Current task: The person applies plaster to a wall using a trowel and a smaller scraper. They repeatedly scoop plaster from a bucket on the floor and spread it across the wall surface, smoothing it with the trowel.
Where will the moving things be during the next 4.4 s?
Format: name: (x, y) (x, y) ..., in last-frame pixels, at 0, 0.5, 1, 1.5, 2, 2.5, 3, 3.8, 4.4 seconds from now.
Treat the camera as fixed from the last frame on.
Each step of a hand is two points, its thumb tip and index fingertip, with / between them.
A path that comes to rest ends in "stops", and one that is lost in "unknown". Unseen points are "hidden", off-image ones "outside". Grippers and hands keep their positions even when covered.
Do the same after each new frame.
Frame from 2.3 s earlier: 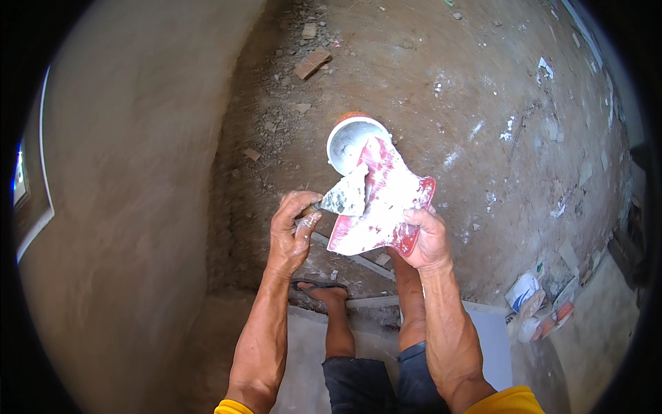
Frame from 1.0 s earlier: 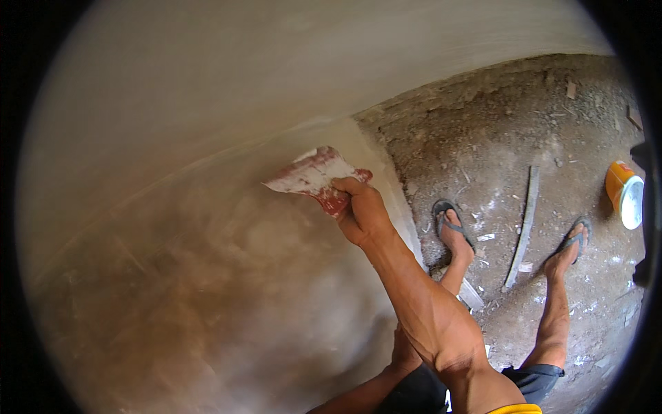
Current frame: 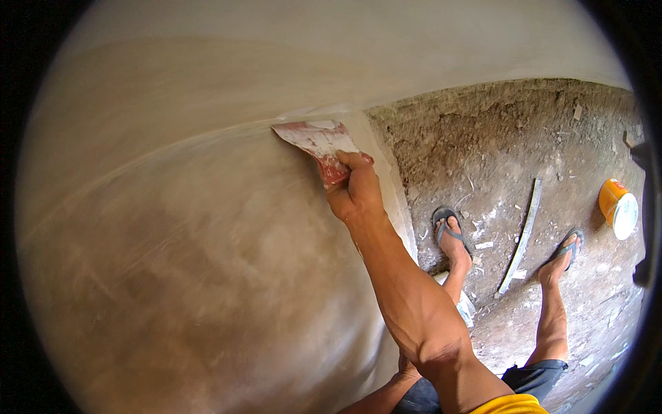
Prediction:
wide red plastering trowel: (323, 145) (339, 127) (441, 125) (347, 105) (407, 115) (387, 116) (359, 120) (433, 110) (447, 103)
right hand: (339, 152)/(342, 148) (358, 134)/(357, 128) (452, 141)/(448, 131) (334, 137)/(332, 129) (402, 129)/(407, 125) (377, 132)/(383, 119) (343, 143)/(354, 120) (410, 116)/(419, 111) (437, 119)/(440, 112)

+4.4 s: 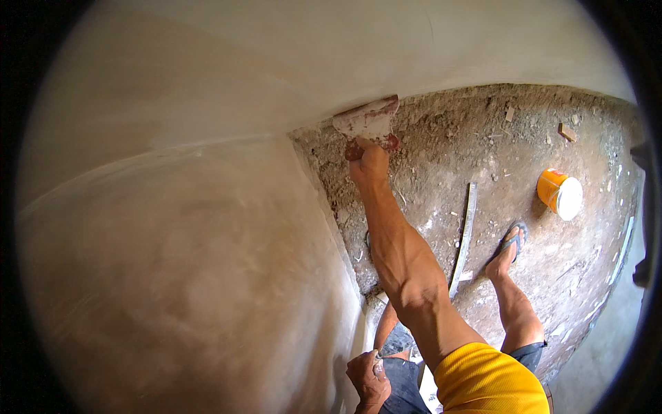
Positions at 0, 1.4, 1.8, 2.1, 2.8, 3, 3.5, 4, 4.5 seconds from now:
wide red plastering trowel: (368, 122) (326, 178) (342, 136) (331, 136) (258, 147) (214, 150) hidden (113, 270) hidden
small metal scraper with yellow handle: (393, 343) hidden (395, 342) (389, 353) hidden hidden hidden (360, 379) (346, 389)
left hand: (382, 363)/(376, 353) (388, 363)/(379, 353) (391, 362)/(381, 353) (393, 361)/(385, 351) (390, 352)/(379, 346) (387, 354)/(375, 348) (378, 374)/(361, 366) (361, 393)/(348, 386) (351, 400)/(336, 392)
right hand: (358, 138)/(361, 131) (302, 213)/(298, 211) (338, 150)/(338, 146) (324, 151)/(325, 139) (249, 178)/(253, 151) (202, 187)/(209, 151) unknown

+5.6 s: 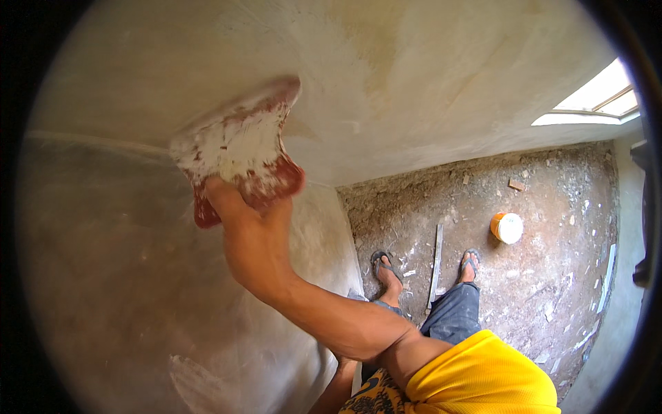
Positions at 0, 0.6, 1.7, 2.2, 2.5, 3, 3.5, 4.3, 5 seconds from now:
wide red plastering trowel: (240, 150) (328, 191) (320, 195) (371, 143) (443, 123) (509, 72) (536, 124) (396, 182) (489, 275)
small metal scraper with yellow handle: hidden (362, 317) (354, 313) (355, 302) (364, 302) (349, 283) (411, 268) (476, 246) (511, 232)
left hand: (351, 326)/(342, 319) (357, 335)/(349, 328) (353, 331)/(344, 325) (350, 323)/(341, 315) (364, 311)/(356, 301) (346, 308)/(337, 297) (404, 293)/(397, 281) (374, 306)/(367, 294) (506, 235)/(502, 232)
right hand: (223, 181)/(220, 188) (331, 214)/(330, 198) (326, 193)/(321, 193) (389, 148)/(385, 139) (465, 149)/(462, 134) (542, 110)/(531, 91) (526, 164)/(541, 134) (397, 212)/(404, 174) (487, 287)/(485, 283)

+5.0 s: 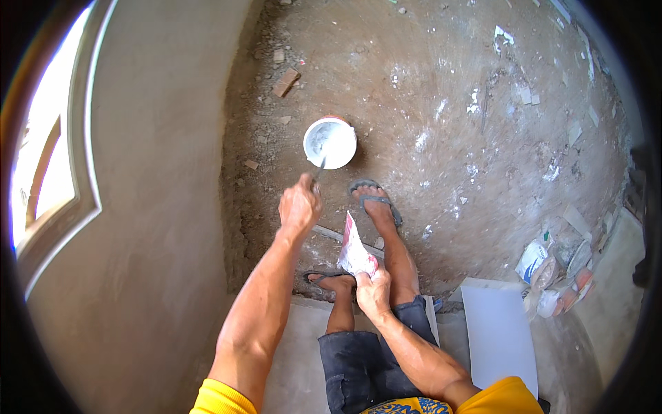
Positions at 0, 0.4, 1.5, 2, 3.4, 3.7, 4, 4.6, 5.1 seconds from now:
wide red plastering trowel: (355, 252) (366, 242) (370, 237) (368, 237) (365, 238) (365, 238) (370, 227) (309, 196) (115, 353)
small metal scraper with yellow handle: (322, 166) (322, 153) (319, 136) (321, 135) (335, 162) (323, 147) (321, 165) (265, 173) (92, 363)
left hand: (315, 187)/(312, 184) (312, 164)/(311, 157) (319, 145)/(318, 139) (321, 146)/(319, 140) (322, 175)/(325, 170) (314, 166)/(321, 164) (306, 169)/(309, 164) (250, 213)/(243, 190) (108, 371)/(77, 368)
right hand: (363, 272)/(360, 264) (372, 263)/(368, 254) (377, 257)/(373, 253) (376, 258)/(372, 255) (372, 257)/(368, 252) (372, 257)/(369, 251) (377, 246)/(374, 236) (340, 197)/(322, 174) (135, 368)/(89, 319)

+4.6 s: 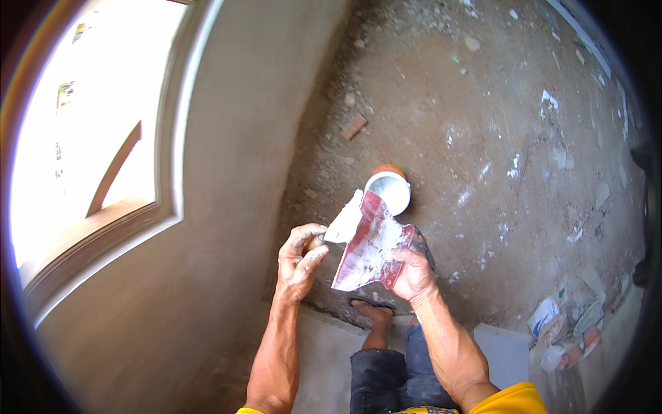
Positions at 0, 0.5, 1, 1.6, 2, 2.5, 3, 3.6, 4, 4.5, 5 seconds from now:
wide red plastering trowel: (372, 246) (219, 349) outside outside outside (111, 413) (111, 409) (96, 399) (84, 373) hidden hidden
small metal scraper with yellow handle: (342, 225) (197, 356) outside (112, 403) (97, 400) (82, 388) hidden (98, 399) (98, 381) (148, 410) outside
left hand: (326, 252)/(323, 234) (195, 360)/(171, 359) outside (129, 408)/(117, 413) (115, 408)/(104, 411) (100, 404)/(92, 391) outside/(101, 410) (110, 413)/(108, 405) (115, 396)/(111, 389) outside outside
right hand: (396, 252)/(385, 231) (245, 361)/(200, 323) outside/(142, 413) outside/(115, 410) outside outside/(101, 402) (112, 413)/(104, 400) (94, 402)/(90, 391) (83, 380)/(79, 364) unknown

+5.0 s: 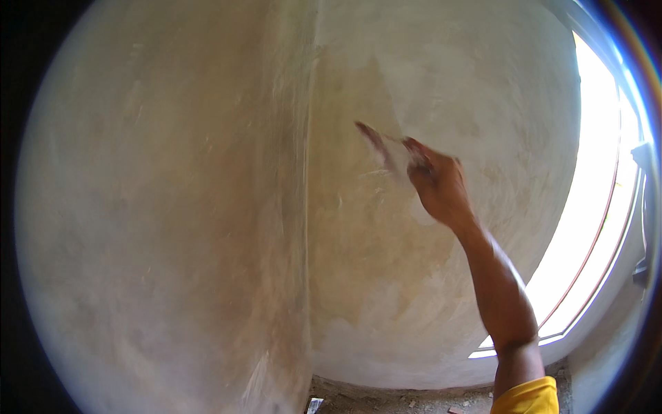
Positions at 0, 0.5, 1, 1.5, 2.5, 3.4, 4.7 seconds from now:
wide red plastering trowel: (385, 148) (463, 271) (554, 234) (574, 267) (577, 270) (572, 295) (577, 268)
small metal scraper with yellow handle: (313, 406) outside (496, 389) (554, 349) (557, 346) (557, 347) (561, 335)
left hand: outside outside (499, 398)/(496, 397) (556, 354)/(555, 355) (560, 350)/(559, 351) (560, 353)/(558, 353) (565, 338)/(563, 339)
right hand: (416, 170)/(410, 161) (475, 274)/(461, 266) (560, 242)/(555, 236) (575, 272)/(573, 271) (580, 270)/(577, 269) (573, 296)/(571, 295) (581, 264)/(579, 264)

